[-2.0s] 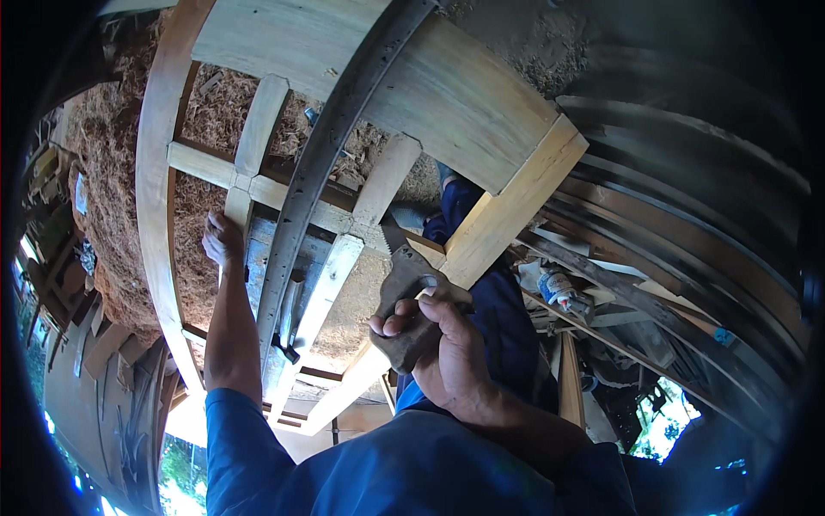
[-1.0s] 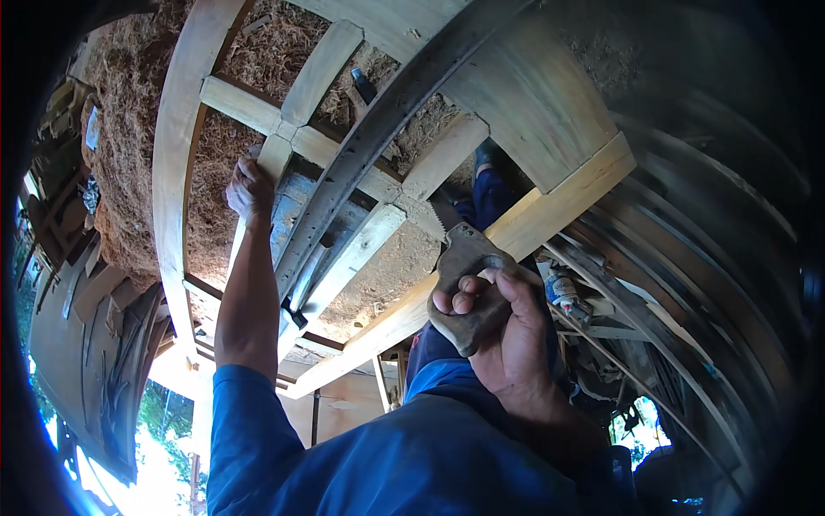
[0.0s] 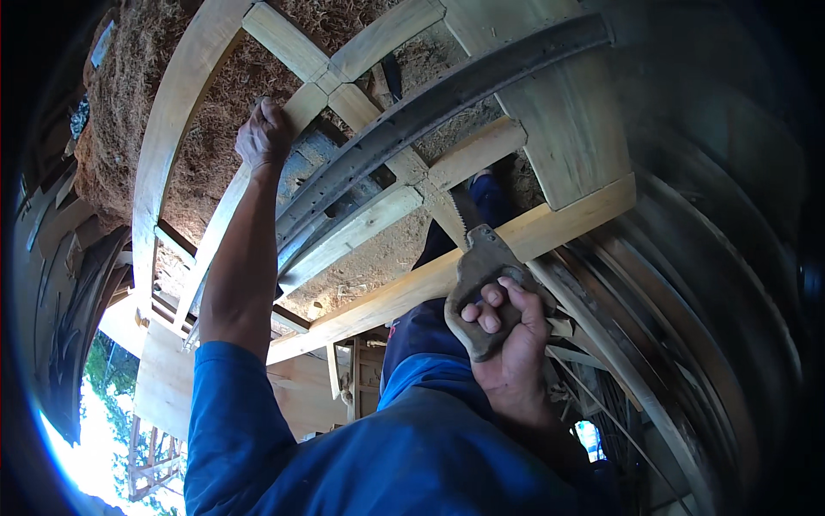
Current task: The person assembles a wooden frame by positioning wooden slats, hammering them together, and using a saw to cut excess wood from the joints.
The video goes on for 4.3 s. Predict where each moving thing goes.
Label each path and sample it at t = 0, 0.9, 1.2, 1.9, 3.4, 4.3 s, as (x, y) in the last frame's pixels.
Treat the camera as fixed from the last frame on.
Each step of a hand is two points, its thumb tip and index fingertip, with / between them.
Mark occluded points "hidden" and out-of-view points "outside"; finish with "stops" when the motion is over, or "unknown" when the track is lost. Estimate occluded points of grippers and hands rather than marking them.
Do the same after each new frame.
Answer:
hand saw with wooden handle: (485, 262) (479, 246) (499, 245) (478, 254) (480, 243) (485, 241)
right hand: (520, 280)/(509, 280) (526, 257)/(505, 261) (544, 261)/(535, 256) (487, 309)/(491, 268) (501, 279)/(505, 263) (503, 276)/(507, 265)

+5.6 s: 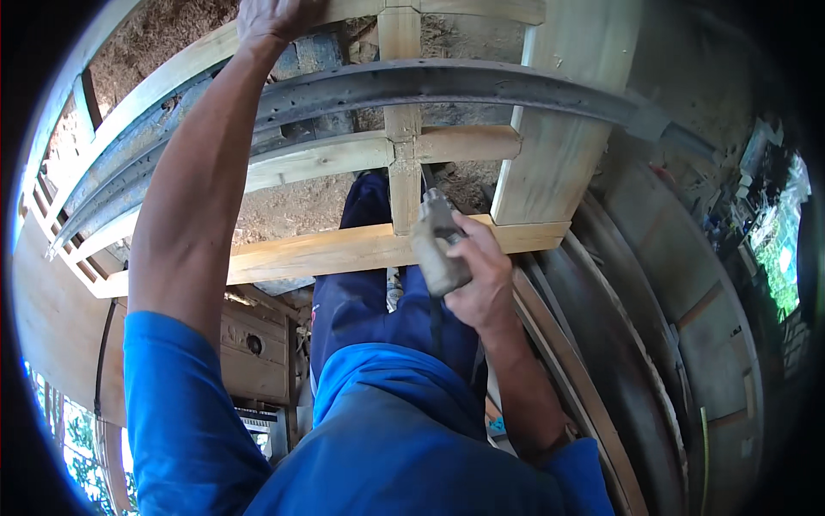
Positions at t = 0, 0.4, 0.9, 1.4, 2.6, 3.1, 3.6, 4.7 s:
hand saw with wooden handle: (437, 226) (438, 201) (429, 220) (432, 225) (437, 230) (429, 209) (426, 213) (420, 223)
right hand: (450, 276)/(460, 255) (438, 246)/(451, 228) (436, 267)/(450, 251) (444, 273)/(456, 250) (440, 287)/(449, 267) (427, 267)/(440, 247) (424, 263)/(441, 246) (415, 267)/(424, 245)

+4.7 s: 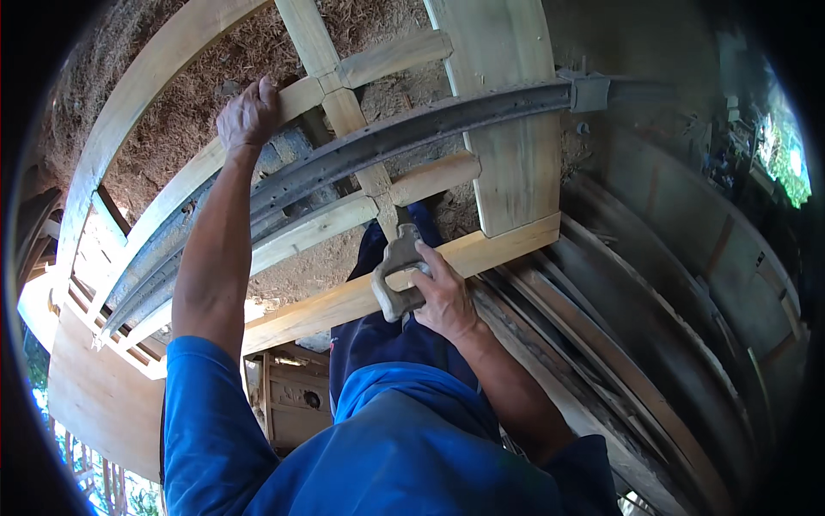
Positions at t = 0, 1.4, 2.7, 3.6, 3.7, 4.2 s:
hand saw with wooden handle: (402, 258) (220, 83) (205, 104) stops
hammer with wooden handle: hidden (181, 308) (484, 276) (643, 193) (639, 202) (609, 195)
left hand: (267, 82)/(262, 94) (181, 245)/(173, 242) (403, 263)/(403, 219) (418, 145)/(406, 105) (427, 144)/(416, 104) (425, 147)/(413, 107)
right hand: (415, 294)/(415, 274) (286, 73)/(276, 76) (471, 286)/(476, 263) (625, 190)/(628, 185) (624, 186)/(627, 189) (595, 189)/(599, 182)

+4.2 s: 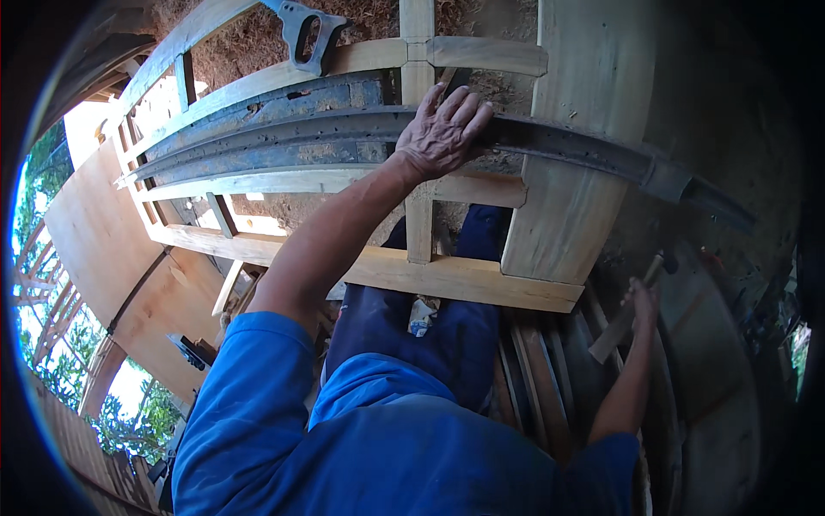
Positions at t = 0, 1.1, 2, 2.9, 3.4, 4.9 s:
hammer with wooden handle: (639, 294) (344, 248) (444, 241) (627, 289) (619, 295) hidden
left hand: (484, 155)/(488, 110) (395, 174)/(435, 180) (395, 174)/(432, 185) (401, 179)/(420, 187) (404, 172)/(426, 183) (323, 303)/(328, 306)
right hand: (631, 283)/(639, 278) (440, 249)/(445, 221) (488, 253)/(501, 231) (630, 272)/(639, 265) (626, 274)/(636, 255) (419, 310)/(428, 281)

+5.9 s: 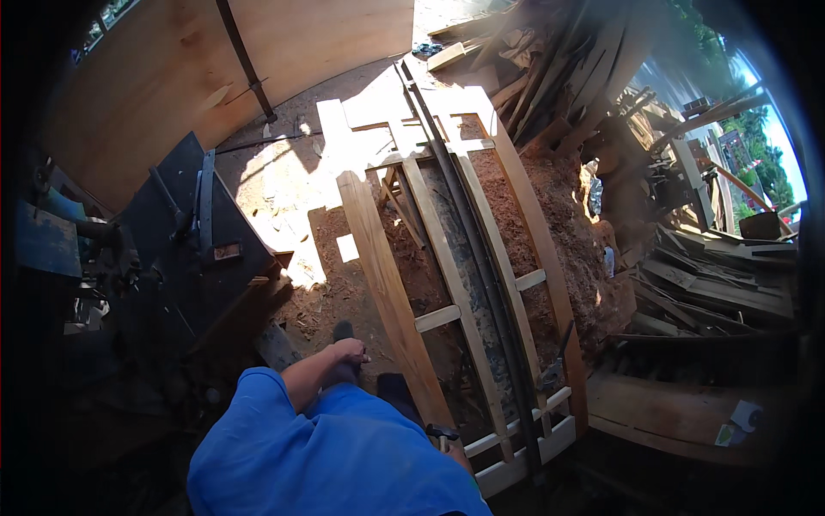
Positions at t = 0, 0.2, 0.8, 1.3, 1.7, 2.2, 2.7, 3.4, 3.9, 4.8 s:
hammer with wooden handle: (442, 440) (431, 418) (452, 347) (446, 268) (429, 216) (405, 190) (382, 165) (388, 154) (408, 153) (413, 142)
long metal bar clamp: (483, 264) (483, 264) (483, 264) (483, 264) (483, 264) (483, 264) (483, 264) (483, 264) (423, 174) (423, 165)
left hand: (371, 361)/(358, 357) (371, 317)/(361, 314) (323, 268)/(314, 272) (289, 323)/(291, 325) (292, 296)/(297, 292) (277, 247)/(274, 246) (246, 133)/(245, 135) (355, 59)/(347, 65) (380, 99)/(384, 103) (390, 102)/(385, 107)
right hand: (429, 449)/(433, 441) (423, 431)/(428, 425) (445, 359)/(450, 359) (438, 281)/(445, 286) (426, 229)/(429, 232) (408, 255)/(415, 259) (364, 168)/(370, 181) (401, 157)/(402, 175) (406, 154)/(410, 164) (395, 151)/(397, 155)

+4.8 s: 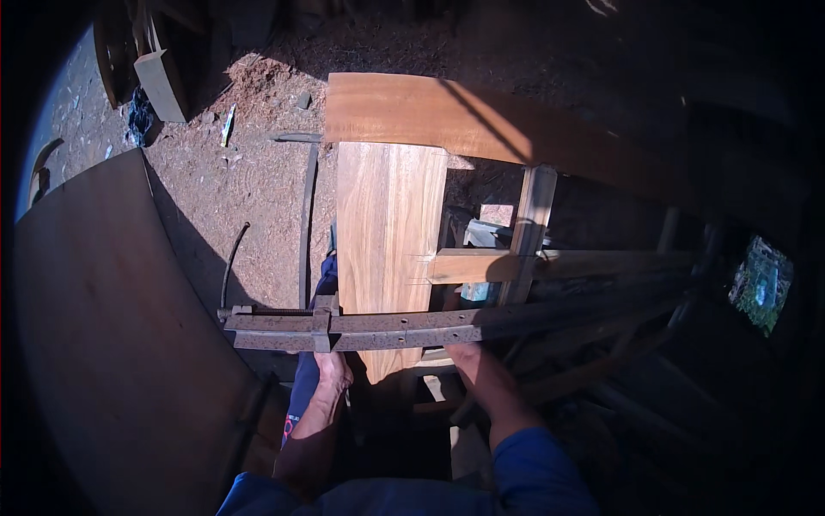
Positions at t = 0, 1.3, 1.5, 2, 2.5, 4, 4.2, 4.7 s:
hammer with wooden handle: (496, 374) (496, 374) (496, 374) (495, 358) (495, 346) (480, 358) stops
long metal bar clamp: (503, 322) (498, 299) (490, 287) (502, 261) (507, 254) (456, 261) stops
left hand: (326, 323)/(324, 315) (298, 325)/(301, 315) (288, 303)/(282, 263) (289, 299)/(289, 258) (304, 305)/(295, 257) (255, 293)/(269, 255) (257, 298)/(273, 257) (275, 301)/(284, 255)
right hand: (432, 320)/(429, 307) (421, 335)/(425, 322) (412, 380)/(425, 372) (453, 367)/(491, 362) (459, 349)/(490, 353) (459, 331)/(465, 323) (454, 328)/(464, 323) (436, 348)/(439, 342)

